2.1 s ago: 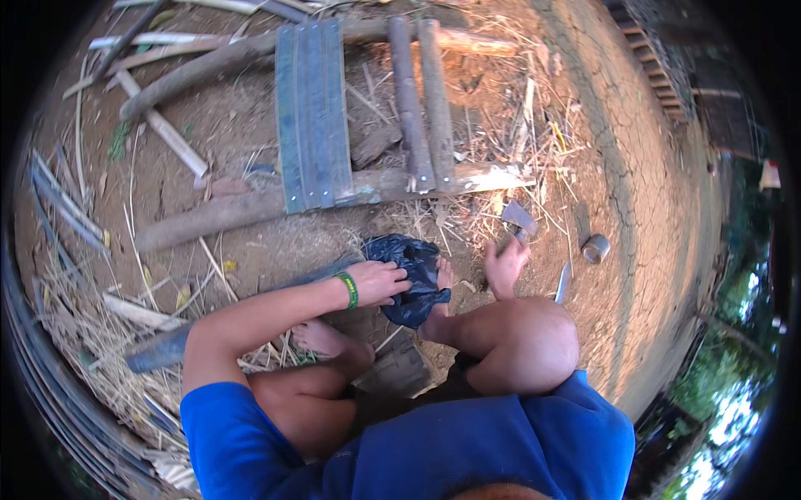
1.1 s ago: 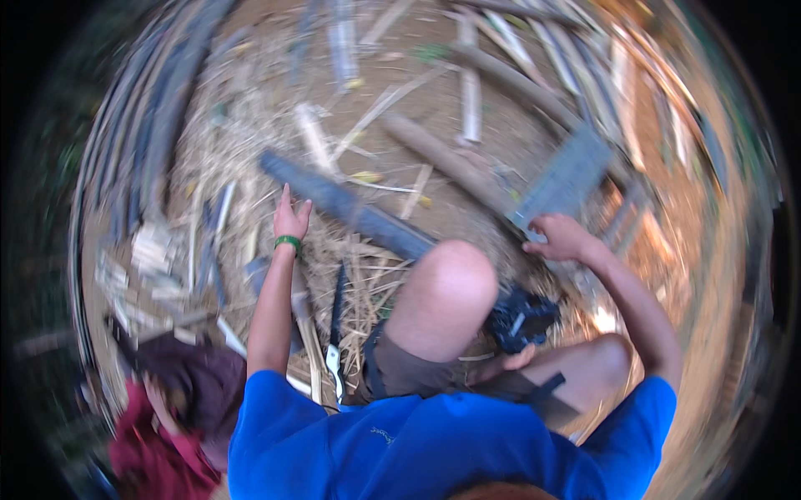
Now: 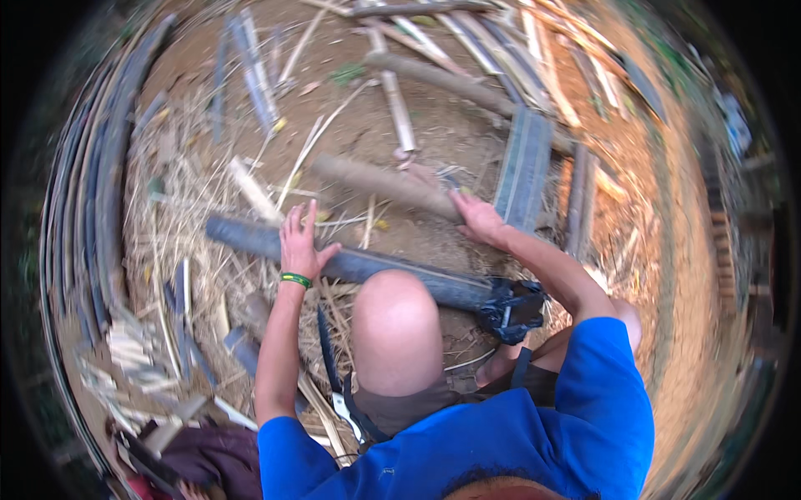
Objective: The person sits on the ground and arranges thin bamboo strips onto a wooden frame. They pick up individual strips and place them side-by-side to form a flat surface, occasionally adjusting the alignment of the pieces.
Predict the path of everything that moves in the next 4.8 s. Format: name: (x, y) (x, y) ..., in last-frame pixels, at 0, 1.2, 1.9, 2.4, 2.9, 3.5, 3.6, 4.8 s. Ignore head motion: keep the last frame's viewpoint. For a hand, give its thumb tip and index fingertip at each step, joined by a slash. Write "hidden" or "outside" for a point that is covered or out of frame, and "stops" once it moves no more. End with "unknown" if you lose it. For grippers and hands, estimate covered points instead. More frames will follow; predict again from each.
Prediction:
wooden frame with nailed bamboo slats: (526, 169) (530, 189) (523, 186) (518, 183) (526, 182) (527, 190) (516, 187) (517, 165)
left hand: (337, 246)/(312, 200) (190, 325)/(188, 342) (164, 335)/(156, 331) (160, 367)/(156, 371) (222, 333)/(213, 347) (221, 329)/(216, 344) (216, 337)/(209, 352) (388, 243)/(385, 213)
right hand: (461, 229)/(453, 189) (416, 268)/(403, 247) (417, 271)/(405, 255) (420, 270)/(407, 253) (426, 267)/(418, 252) (425, 267)/(416, 254) (413, 273)/(404, 258) (587, 181)/(592, 188)

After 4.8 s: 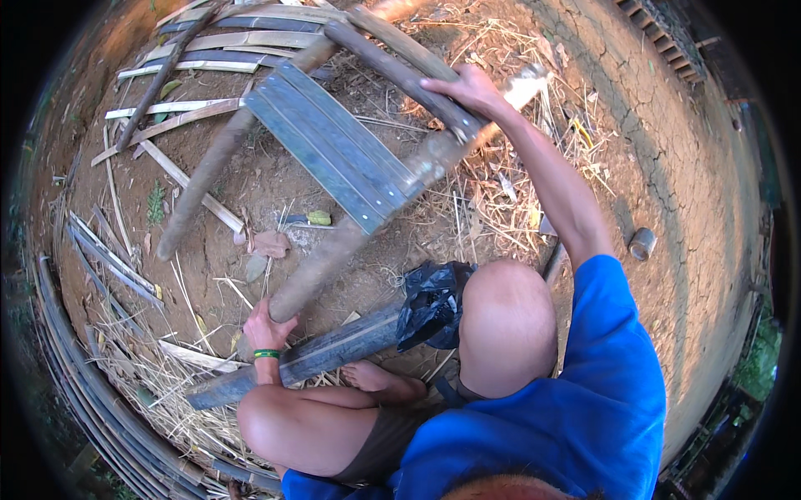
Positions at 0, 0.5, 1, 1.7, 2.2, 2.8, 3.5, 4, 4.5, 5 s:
wooden frame with nailed bamboo slats: (332, 146) (290, 134) (313, 158) (315, 168) (334, 146) (297, 182) (297, 182) (297, 182) (297, 182) (318, 170)
pale grey bamboo strip: hidden hidden hidden hidden hidden (168, 335) (229, 291) (219, 276) stops
dark blue-grey bamboo strip: hidden hidden hidden hidden hidden hidden (205, 333) (204, 345) (271, 204) (291, 192)
left hand: (294, 318)/(270, 297) (268, 304)/(243, 286) (286, 322)/(260, 305) (300, 319)/(270, 306) (227, 355)/(206, 349) (181, 326)/(171, 327) (214, 349)/(200, 351) (208, 366)/(213, 373) (271, 202)/(269, 202) (290, 189)/(292, 183)
right hand: (423, 86)/(445, 81) (403, 171)/(401, 149) (428, 93)/(449, 80) (412, 98)/(435, 95) (393, 86)/(402, 68) (259, 309)/(254, 284) (292, 273)/(286, 249) (252, 330)/(257, 322) (301, 224)/(299, 203) (353, 177)/(363, 149)

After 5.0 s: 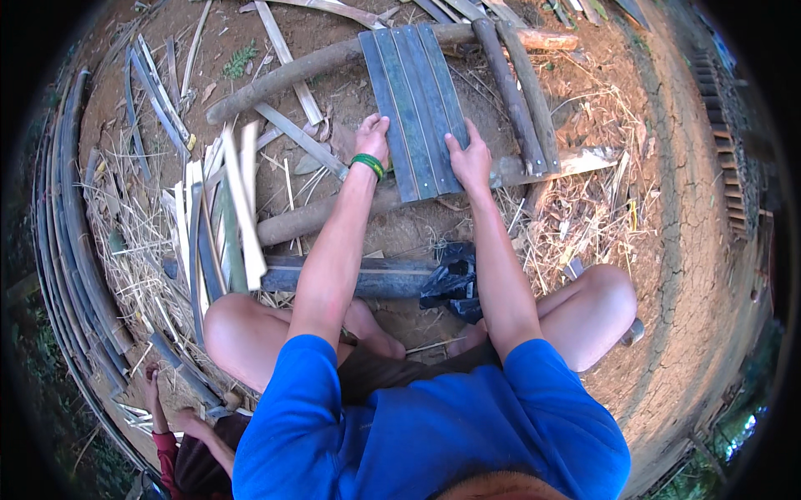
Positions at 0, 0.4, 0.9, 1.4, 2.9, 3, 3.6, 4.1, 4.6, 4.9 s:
green bamboo strip with white patch: hidden hidden (275, 163) (341, 139) (376, 120) stops
green bamboo strip: hidden (273, 178) (273, 178) (273, 178) (273, 178) (273, 178) (274, 180) (312, 157) (350, 123) (356, 126)
left hand: (384, 114)/(385, 111) (387, 114)/(387, 112) (284, 168)/(274, 162) (349, 154)/(347, 144) (385, 135)/(385, 127) (385, 134)/(386, 128) (310, 163)/(283, 157) (318, 161)/(325, 158) (353, 123)/(358, 123) (357, 126)/(362, 123)

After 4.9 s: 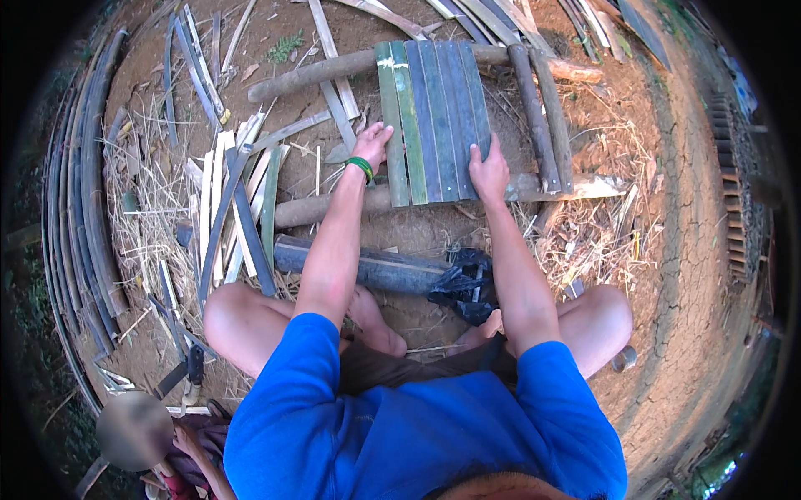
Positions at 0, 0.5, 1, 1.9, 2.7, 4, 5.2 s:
dark bamboo strip with pale underside: hidden hidden (170, 292) (214, 267) (190, 285) (213, 317) (221, 184)
dark blue-grey bamboo strip: hidden hidden hidden (209, 245) (205, 210) (216, 236) hidden
left hand: (392, 126)/(396, 125) (420, 132)/(397, 126) (433, 147)/(419, 138) (204, 280)/(197, 274) (208, 252)/(198, 253) (195, 322)/(194, 297) (223, 215)/(218, 216)
right hand: (475, 147)/(496, 133) (475, 141)/(495, 127) (484, 137)/(503, 124) (495, 136)/(514, 125) (491, 132)/(511, 122) (491, 132)/(513, 122) (485, 141)/(506, 129)

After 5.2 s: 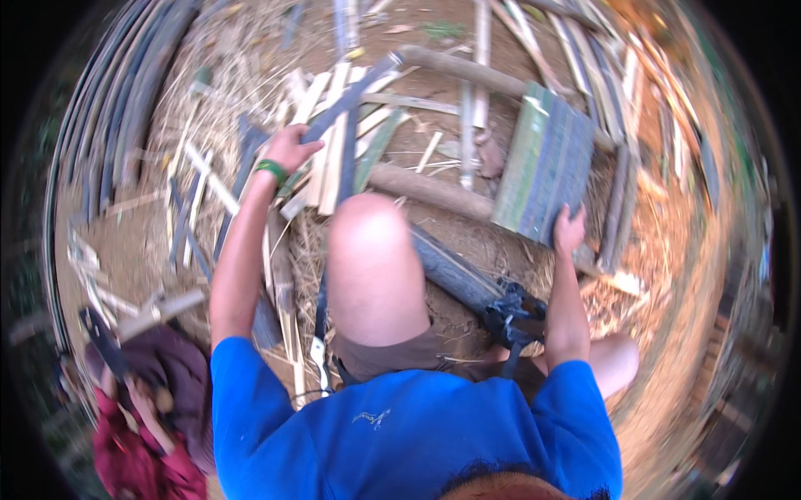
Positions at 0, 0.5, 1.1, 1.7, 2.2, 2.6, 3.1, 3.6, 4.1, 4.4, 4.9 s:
wooden frame with nailed bamboo slats: (563, 172) (566, 179) (569, 182) (584, 185) stops
green bamboo strip: (516, 156) (516, 156) (516, 156) (520, 154) (545, 160) (576, 168) stops
dark bamboo strip with pale underside: (335, 112) (481, 121) (479, 138) (563, 185) (509, 152) (489, 146) (490, 146) (487, 148) (501, 136) (502, 128) (500, 130)
left hand: (320, 143)/(309, 141) (476, 136)/(477, 130) (476, 153)/(480, 147) (509, 160)/(490, 149) (499, 138)/(494, 140) (488, 144)/(486, 138) (491, 144)/(487, 137) (487, 147)/(483, 139) (511, 168)/(500, 150) (520, 176)/(499, 154) (522, 171)/(499, 150)
right hand: (566, 204)/(583, 203) (560, 204)/(578, 202) (559, 204)/(578, 204) (556, 199)/(552, 192) (506, 176)/(502, 169) (553, 186)/(571, 184) (547, 194)/(572, 190) (547, 194)/(572, 190) (548, 192)/(574, 190) (539, 191)/(567, 189) (539, 191)/(569, 188)

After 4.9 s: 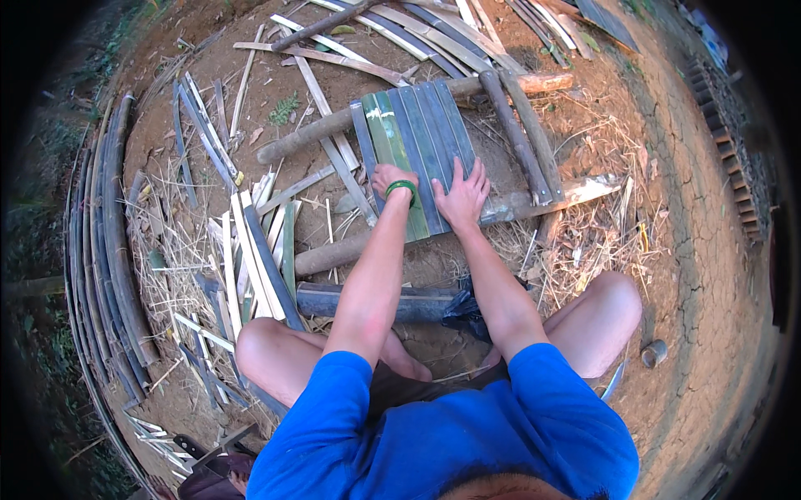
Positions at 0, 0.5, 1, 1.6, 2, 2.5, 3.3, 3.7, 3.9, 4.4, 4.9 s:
wooden frame with nailed bamboo slats: (444, 147) (444, 147) (444, 147) (444, 147) (444, 147) (444, 147) (442, 154) (442, 157) (444, 156) (448, 152) (422, 155)
green bamboo strip with white patch: (399, 156) (399, 156) (382, 163) (343, 164) (329, 190) stops
green bamboo strip: (386, 156) (386, 156) (365, 169) (325, 169) (314, 194) stops
dark bamboo strip with pale underside: (369, 157) (393, 167) (368, 166) (356, 185) (364, 172) (388, 175) (404, 167) stops
left hand: (413, 175)/(383, 173) (398, 176)/(395, 177) (373, 181)/(366, 184) (362, 185)/(359, 175) (335, 210)/(324, 208) (396, 179)/(393, 174) (408, 171)/(402, 165) (408, 171)/(400, 166) (409, 171)/(401, 165) (349, 154)/(332, 148) (258, 296)/(255, 298)
right hand: (436, 181)/(461, 157) (428, 236)/(409, 214) (408, 234)/(390, 216) (393, 201)/(396, 181) (367, 195)/(373, 185) (403, 182)/(411, 168) (456, 166)/(479, 151) (454, 167)/(479, 151) unknown

